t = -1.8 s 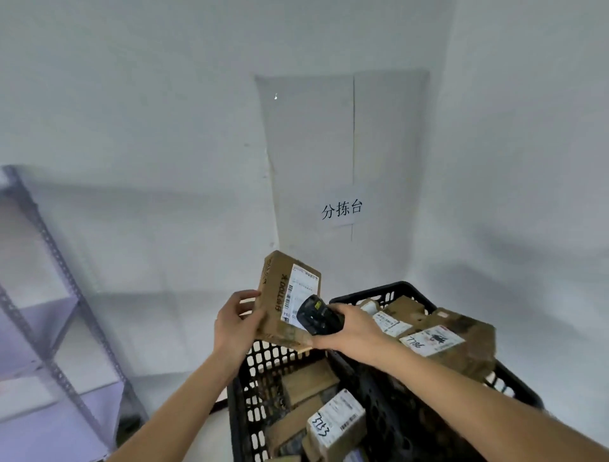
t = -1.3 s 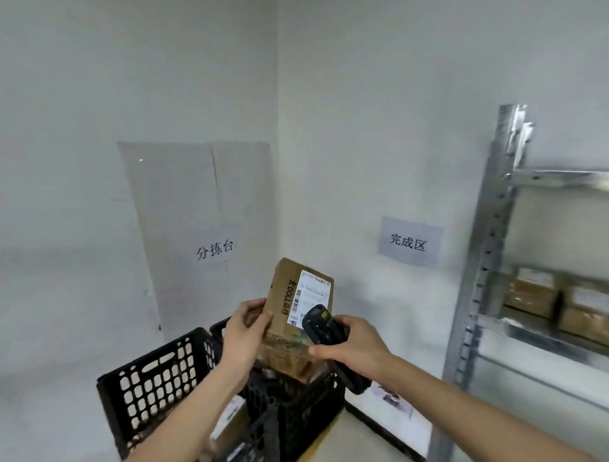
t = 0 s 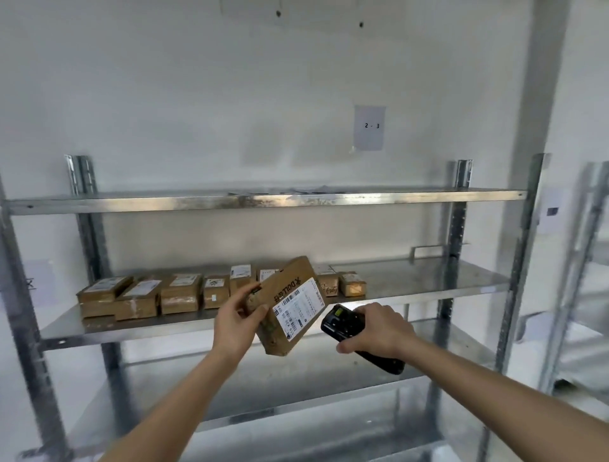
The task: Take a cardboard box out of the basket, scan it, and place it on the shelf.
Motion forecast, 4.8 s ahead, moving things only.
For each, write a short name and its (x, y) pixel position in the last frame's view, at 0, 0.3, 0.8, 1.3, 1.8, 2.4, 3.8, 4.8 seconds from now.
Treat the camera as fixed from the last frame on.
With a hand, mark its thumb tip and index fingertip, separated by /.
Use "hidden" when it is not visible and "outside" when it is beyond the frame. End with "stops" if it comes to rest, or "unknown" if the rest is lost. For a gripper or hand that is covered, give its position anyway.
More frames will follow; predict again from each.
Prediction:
black handheld barcode scanner: (354, 333) (376, 338) (375, 336) (394, 341) (461, 311) (432, 286) (394, 265) outside
flat cardboard box with black lettering: (286, 305) (307, 299) (312, 298) (359, 309) (422, 296) (404, 280) (398, 275) hidden
left hand: (266, 309)/(262, 284) (284, 300)/(281, 276) (290, 297)/(288, 275) (344, 312)/(331, 305) (414, 308)/(399, 293) (403, 296)/(389, 286) (369, 273)/(354, 267) unknown
right hand: (335, 350)/(352, 330) (359, 355)/(377, 332) (358, 351)/(376, 329) (373, 349)/(381, 333) (446, 317)/(448, 307) (424, 294)/(422, 286) (394, 274)/(387, 262) outside

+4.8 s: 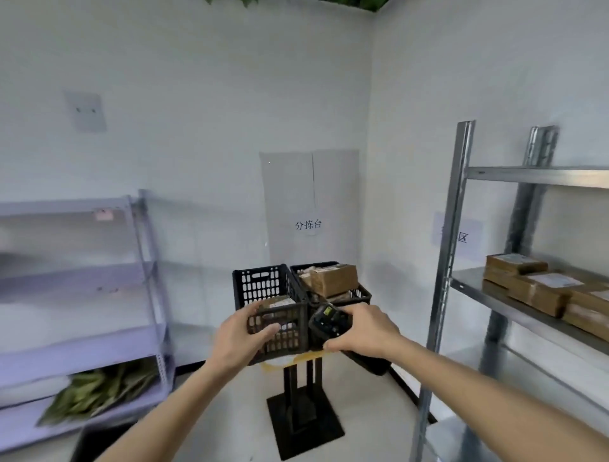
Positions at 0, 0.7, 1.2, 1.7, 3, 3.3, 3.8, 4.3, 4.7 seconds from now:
black handheld barcode scanner: (338, 330) (282, 270) (285, 284) (287, 291) (284, 252) (290, 246) (319, 245) (419, 293) outside
small white-labelled box marked 3753: (282, 305) (282, 305) (282, 305) (279, 304) (271, 256) (280, 248) (318, 241) (424, 277) outside
left hand: (279, 325)/(263, 302) (247, 270)/(238, 262) (259, 283)/(254, 278) (275, 298)/(271, 293) (267, 262)/(264, 252) (273, 257)/(272, 242) (303, 252)/(308, 231) (391, 279)/(401, 255) (554, 361)/(576, 336)
right hand: (322, 348)/(333, 323) (273, 278)/(286, 267) (278, 289)/(289, 287) (283, 294)/(294, 290) (274, 254)/(282, 251) (278, 245)/(289, 241) (307, 242)/(321, 236) (400, 284)/(420, 270) (574, 378)/outside

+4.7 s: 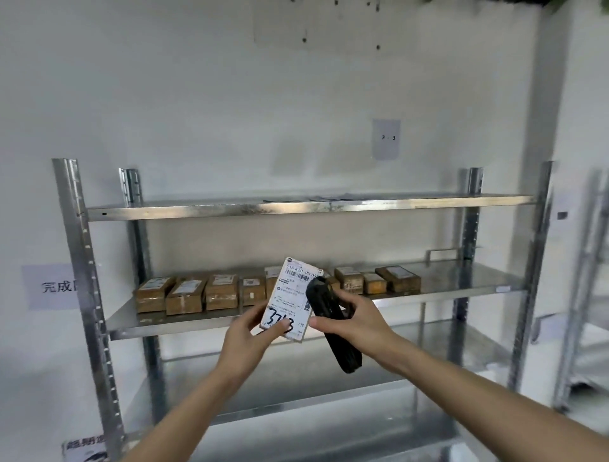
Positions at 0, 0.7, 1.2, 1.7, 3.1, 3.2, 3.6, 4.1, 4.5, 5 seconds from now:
black handheld barcode scanner: (331, 320) (405, 316) (412, 320) (416, 334) (491, 341) (510, 342) (544, 334) (501, 287) (478, 279) (452, 273)
small white-labelled box marked 3753: (292, 299) (363, 304) (374, 313) (357, 313) (432, 318) (450, 319) (491, 311) (472, 278) (454, 274) (435, 270)
left hand: (289, 324)/(284, 305) (354, 309)/(350, 296) (369, 317)/(351, 277) (364, 323)/(338, 283) (427, 306)/(413, 312) (445, 307)/(434, 312) (495, 320)/(489, 305) (472, 280)/(466, 274) (457, 278)/(452, 272) (435, 270)/(429, 272)
right hand: (310, 322)/(313, 300) (384, 313)/(383, 290) (389, 322)/(390, 295) (395, 348)/(403, 323) (470, 350)/(465, 324) (488, 349)/(481, 323) (524, 338)/(517, 317) (489, 290)/(485, 278) (469, 282)/(465, 275) (448, 276)/(441, 271)

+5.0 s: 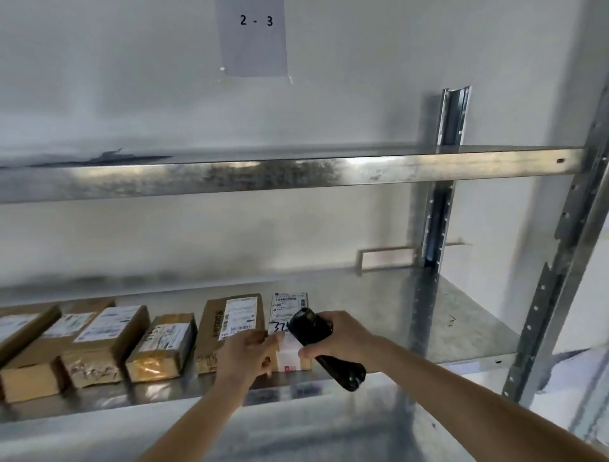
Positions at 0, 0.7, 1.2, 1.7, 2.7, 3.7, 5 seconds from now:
black handheld barcode scanner: (323, 343) (325, 336) (128, 387) hidden hidden hidden hidden
left hand: (283, 335)/(275, 335) (261, 334)/(254, 330) outside unknown
right hand: (302, 358)/(306, 333) (308, 351)/(311, 329) (72, 427)/(106, 361) unknown

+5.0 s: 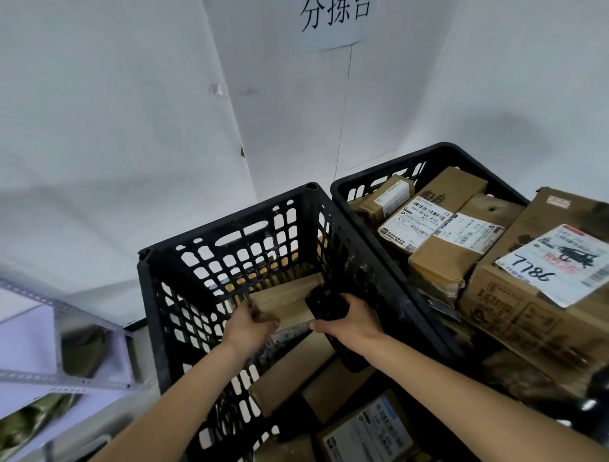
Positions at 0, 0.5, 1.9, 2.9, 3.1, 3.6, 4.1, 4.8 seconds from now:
black handheld barcode scanner: (332, 312) (346, 282) hidden hidden hidden hidden hidden hidden
brown cardboard box marked 3753: (286, 305) (283, 285) hidden hidden hidden hidden hidden hidden
left hand: (279, 322)/(258, 302) (259, 300)/(239, 272) unknown
right hand: (310, 324)/(330, 296) (315, 310)/(340, 272) unknown

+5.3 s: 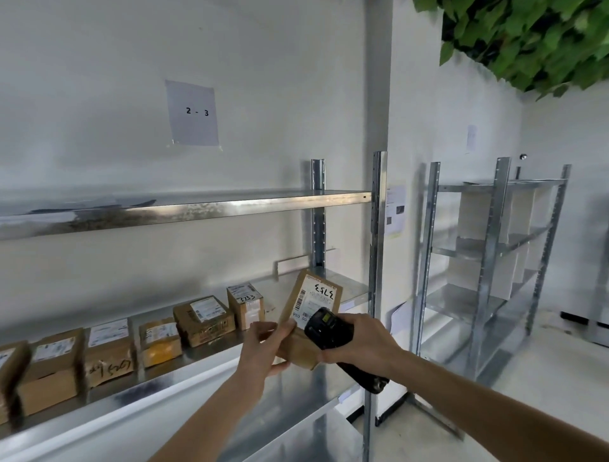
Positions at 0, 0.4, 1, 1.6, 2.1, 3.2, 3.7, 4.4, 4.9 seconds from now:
black handheld barcode scanner: (339, 342) (332, 302) (313, 299) (296, 291) (296, 289) (201, 307) outside hidden hidden
brown cardboard box marked 3753: (308, 317) (308, 290) (296, 294) (295, 287) (294, 286) (291, 280) hidden hidden hidden
left hand: (295, 323)/(281, 327) (305, 299)/(293, 302) (290, 307)/(283, 306) (279, 301)/(271, 304) (278, 300)/(270, 306) (158, 326)/(117, 315) unknown
right hand: (319, 361)/(324, 334) (318, 316)/(320, 297) (307, 311)/(305, 300) (295, 300)/(290, 290) (295, 299)/(289, 288) (194, 326)/(181, 302) outside unknown

